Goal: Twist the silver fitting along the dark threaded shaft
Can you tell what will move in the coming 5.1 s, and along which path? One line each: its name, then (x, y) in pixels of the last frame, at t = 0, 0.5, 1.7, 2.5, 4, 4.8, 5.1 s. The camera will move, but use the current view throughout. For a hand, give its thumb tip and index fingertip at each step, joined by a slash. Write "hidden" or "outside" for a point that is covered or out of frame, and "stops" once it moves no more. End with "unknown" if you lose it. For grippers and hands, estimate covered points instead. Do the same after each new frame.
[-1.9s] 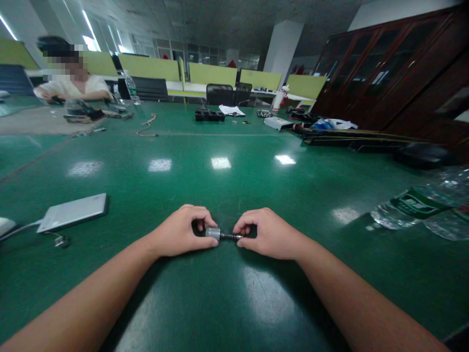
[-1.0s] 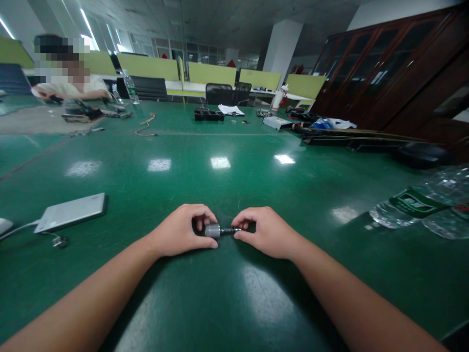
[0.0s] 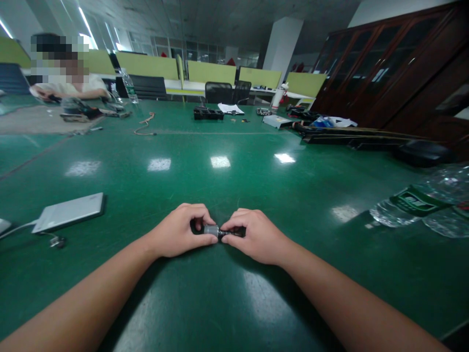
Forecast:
small black coil spring: (226, 233) (226, 234) (239, 234) (227, 235) (231, 236) (234, 236) (227, 235)
right hand: (224, 239)/(219, 234) (226, 240)/(221, 237) (239, 239)/(234, 235) (230, 240)/(224, 234) (233, 243)/(227, 239) (238, 239)/(230, 231) (227, 242)/(222, 236)

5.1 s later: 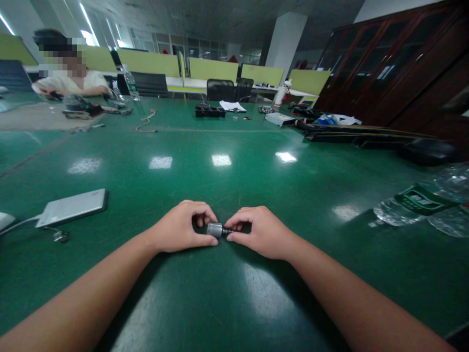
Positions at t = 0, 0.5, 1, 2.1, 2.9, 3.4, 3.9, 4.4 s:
silver fitting with dark shaft: (216, 230) (217, 229) (216, 229) (215, 229) (217, 228) (222, 227) (229, 223) (225, 216)
small black coil spring: (229, 231) (229, 232) (231, 232) (242, 230) (253, 228) (256, 227) (263, 225) (239, 218)
left hand: (218, 243)/(216, 228) (219, 239)/(214, 229) (218, 239)/(214, 229) (217, 238)/(214, 229) (220, 237)/(216, 229) (224, 236)/(220, 228) (232, 234)/(226, 225) (231, 224)/(227, 216)
right hand: (229, 237)/(224, 231) (228, 241)/(223, 234) (231, 241)/(227, 236) (241, 239)/(238, 233) (254, 235)/(249, 230) (257, 236)/(252, 229) (264, 233)/(258, 227) (243, 225)/(234, 219)

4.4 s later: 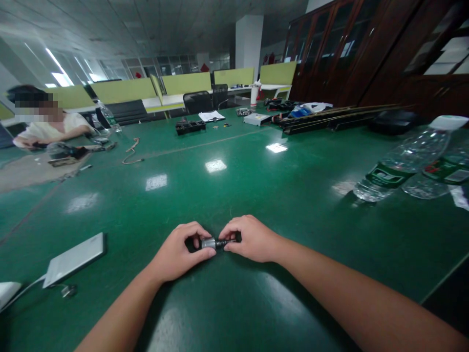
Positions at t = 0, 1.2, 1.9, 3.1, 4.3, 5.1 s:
right hand: (228, 247)/(219, 243) (225, 251)/(219, 246) (226, 254)/(222, 248) (229, 249)/(226, 245) (224, 249)/(220, 245) (219, 252)/(214, 247)

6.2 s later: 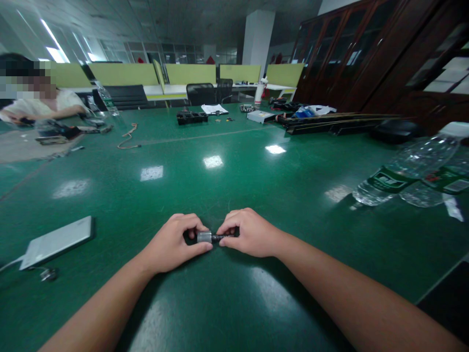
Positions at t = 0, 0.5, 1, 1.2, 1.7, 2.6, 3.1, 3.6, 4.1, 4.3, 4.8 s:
small black coil spring: (219, 238) (221, 238) (225, 237) (227, 236) (238, 230) (220, 234) stops
right hand: (221, 244)/(217, 239) (224, 244)/(220, 240) (229, 243)/(224, 240) (230, 242)/(225, 239) (240, 235)/(235, 232) (223, 240)/(218, 235) (219, 241)/(213, 236) (220, 242)/(214, 237) (222, 242)/(216, 239) stops

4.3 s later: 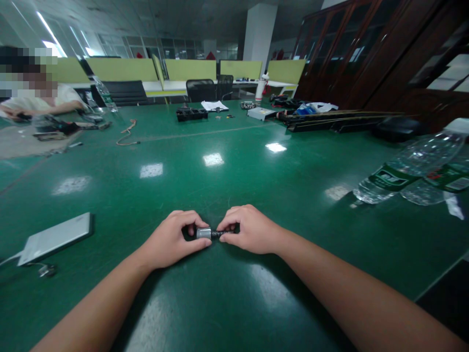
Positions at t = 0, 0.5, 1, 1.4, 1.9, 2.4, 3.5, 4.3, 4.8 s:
small black coil spring: (220, 234) (221, 233) (228, 233) (241, 225) (231, 231) (219, 231) (219, 233) stops
right hand: (222, 239)/(216, 235) (224, 238)/(219, 235) (231, 238)/(225, 235) (243, 230)/(238, 228) (234, 236)/(227, 232) (227, 234)/(218, 227) (221, 240)/(214, 235) (224, 240)/(217, 236) (224, 241)/(220, 238)

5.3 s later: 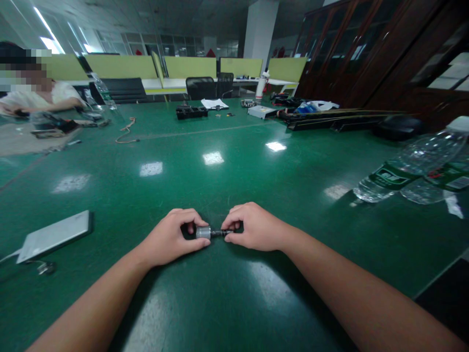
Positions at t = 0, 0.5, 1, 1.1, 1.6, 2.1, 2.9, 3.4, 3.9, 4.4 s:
small black coil spring: (224, 233) (237, 229) (236, 227) (236, 228) (217, 231) (217, 232) (218, 233) (220, 232) (224, 233) (236, 226)
right hand: (228, 238)/(223, 235) (236, 235)/(232, 231) (236, 236)/(232, 231) (235, 236)/(230, 231) (223, 236)/(217, 230) (222, 238)/(214, 232) (222, 238)/(214, 234) (225, 238)/(217, 234) (228, 238)/(223, 235) (240, 231)/(234, 228)

